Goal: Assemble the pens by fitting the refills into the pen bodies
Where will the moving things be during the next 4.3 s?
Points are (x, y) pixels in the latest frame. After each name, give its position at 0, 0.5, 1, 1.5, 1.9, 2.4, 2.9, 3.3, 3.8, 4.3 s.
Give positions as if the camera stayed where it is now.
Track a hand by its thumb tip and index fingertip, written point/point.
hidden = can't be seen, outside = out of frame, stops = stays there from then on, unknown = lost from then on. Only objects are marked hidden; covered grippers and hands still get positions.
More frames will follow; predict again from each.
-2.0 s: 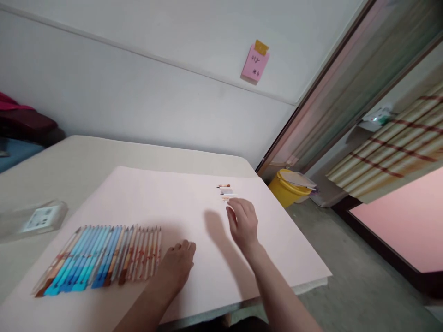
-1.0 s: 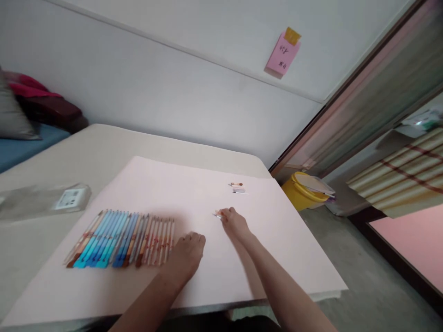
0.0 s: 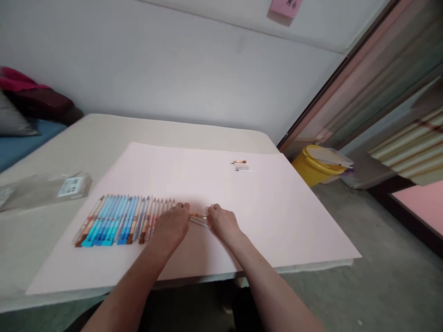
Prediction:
peach patterned pen barrel: (198, 215) (198, 212) (197, 209) (184, 200) (187, 196) (191, 191) stops
pale peach pen tip section: hidden hidden hidden hidden hidden (192, 205) (173, 196) (173, 197) (174, 197) (182, 197)
thin white pen refill: (199, 222) (198, 222) (198, 222) (198, 222) (198, 222) (198, 222) (198, 217) (190, 207) (193, 210) (194, 209)
left hand: (187, 213)/(186, 213) (180, 207)/(180, 204) (193, 203)/(190, 201) (182, 198)/(181, 198) (183, 202)/(181, 201) (193, 204)/(191, 201) (170, 193)/(171, 192) (169, 194)/(171, 194) (170, 192)/(171, 192) (181, 194)/(181, 191)
right hand: (211, 215)/(210, 215) (211, 216)/(207, 214) (201, 213)/(203, 214) (211, 214)/(210, 218) (209, 215)/(208, 215) (209, 212)/(211, 216) (211, 220)/(209, 221) (208, 216)/(204, 218) (211, 218)/(207, 220) (211, 217)/(207, 218)

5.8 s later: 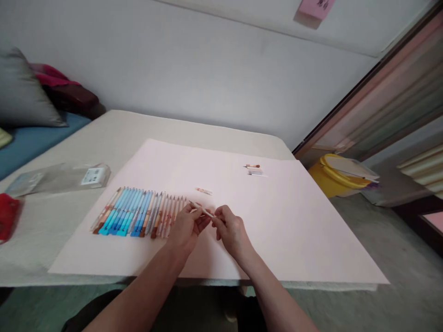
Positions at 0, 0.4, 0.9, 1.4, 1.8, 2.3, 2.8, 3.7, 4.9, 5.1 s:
peach patterned pen barrel: (203, 191) (204, 191) (203, 194) (210, 203) (210, 206) (209, 206) (201, 208) stops
pale peach pen tip section: (196, 206) (175, 193) (166, 192) (176, 191) (186, 192) (188, 192) stops
thin white pen refill: (208, 214) (188, 196) (177, 193) (191, 196) (198, 198) (199, 199) hidden hidden hidden hidden
left hand: (204, 208)/(201, 208) (180, 194)/(177, 194) (173, 192)/(169, 192) (184, 192)/(181, 192) (192, 193)/(191, 193) (194, 193)/(192, 193) (191, 192)/(189, 189) (190, 191)/(187, 183) stops
right hand: (215, 217)/(215, 219) (216, 199)/(213, 196) (211, 198)/(209, 197) (216, 206)/(209, 205) (216, 207)/(210, 207) (212, 211)/(209, 209) (206, 210)/(205, 214) (206, 210)/(201, 216) stops

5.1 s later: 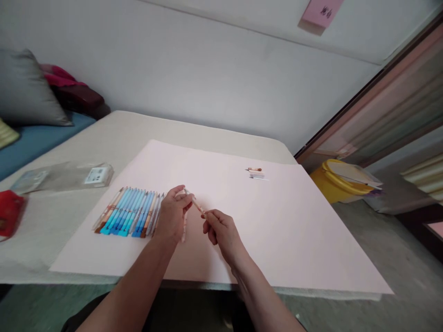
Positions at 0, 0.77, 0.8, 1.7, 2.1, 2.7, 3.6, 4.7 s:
peach patterned pen barrel: (201, 210) (205, 217) (205, 217) (189, 235) (188, 235) (188, 231) (193, 223) (193, 223)
pale peach pen tip section: (190, 196) (192, 196) (192, 196) (189, 213) (189, 213) (189, 210) stops
left hand: (193, 194)/(186, 185) (195, 195)/(188, 183) (195, 195)/(187, 183) (174, 189)/(170, 185) (173, 189)/(169, 185) (176, 191)/(172, 187) (188, 195)/(185, 190) (191, 195)/(190, 191)
right hand: (208, 211)/(202, 218) (208, 215)/(201, 219) (208, 215)/(201, 219) (197, 229)/(195, 224) (196, 247)/(193, 233) (195, 241)/(193, 235) (206, 225)/(208, 219) (256, 182)/(256, 181)

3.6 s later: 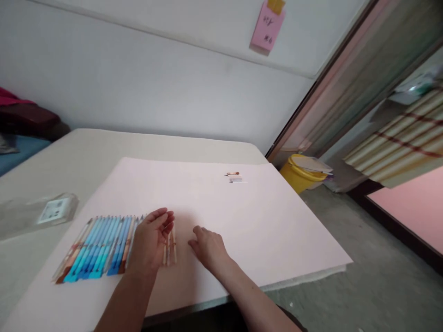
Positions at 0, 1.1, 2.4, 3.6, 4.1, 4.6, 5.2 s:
pale lavender pen barrel: (236, 179) hidden (212, 228) (215, 222) stops
pale lavender pen tip section: (235, 181) (233, 184) (210, 233) hidden (197, 235) (181, 223) (176, 221)
thin white pen refill: (239, 183) hidden (208, 228) (203, 228) (202, 229) (204, 231) (199, 232)
left hand: (169, 215)/(166, 210) (173, 214)/(172, 209) (193, 223)/(190, 220) (200, 238)/(196, 232) (200, 235)/(197, 233) (182, 222)/(180, 221) (176, 219)/(176, 219)
right hand: (193, 241)/(194, 234) (236, 187)/(236, 186) (218, 230)/(212, 229) (209, 235)/(208, 232) (200, 236)/(202, 241) (216, 234)/(213, 235) (209, 235)/(207, 238)

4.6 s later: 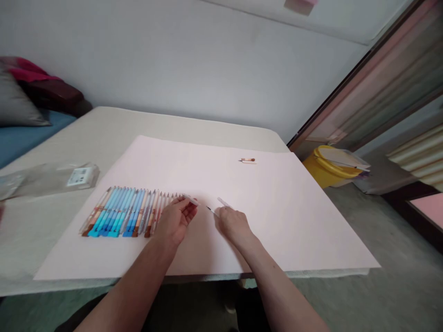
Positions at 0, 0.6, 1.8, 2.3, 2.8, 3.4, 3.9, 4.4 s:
pale lavender pen barrel: (225, 203) (225, 203) (225, 203) (224, 203) (218, 201) (216, 210) (213, 212) (211, 209)
pale lavender pen tip section: (190, 199) (185, 197) (195, 201) (182, 195) (180, 195) (179, 194) (186, 197) (189, 196)
thin white pen refill: (212, 211) (207, 211) (207, 211) (198, 202) (196, 200) (197, 201) (199, 203) hidden
left hand: (190, 199)/(189, 198) (185, 196)/(185, 196) (199, 201)/(195, 200) (185, 196)/(182, 195) (182, 195)/(180, 194) (181, 193)/(178, 194) (189, 196)/(186, 195) (191, 196)/(188, 195)
right hand: (224, 215)/(221, 217) (217, 215)/(214, 218) (212, 213)/(209, 216) (232, 205)/(232, 206) (224, 207)/(224, 207) (220, 214)/(214, 209) (217, 214)/(211, 209) (217, 214)/(211, 212)

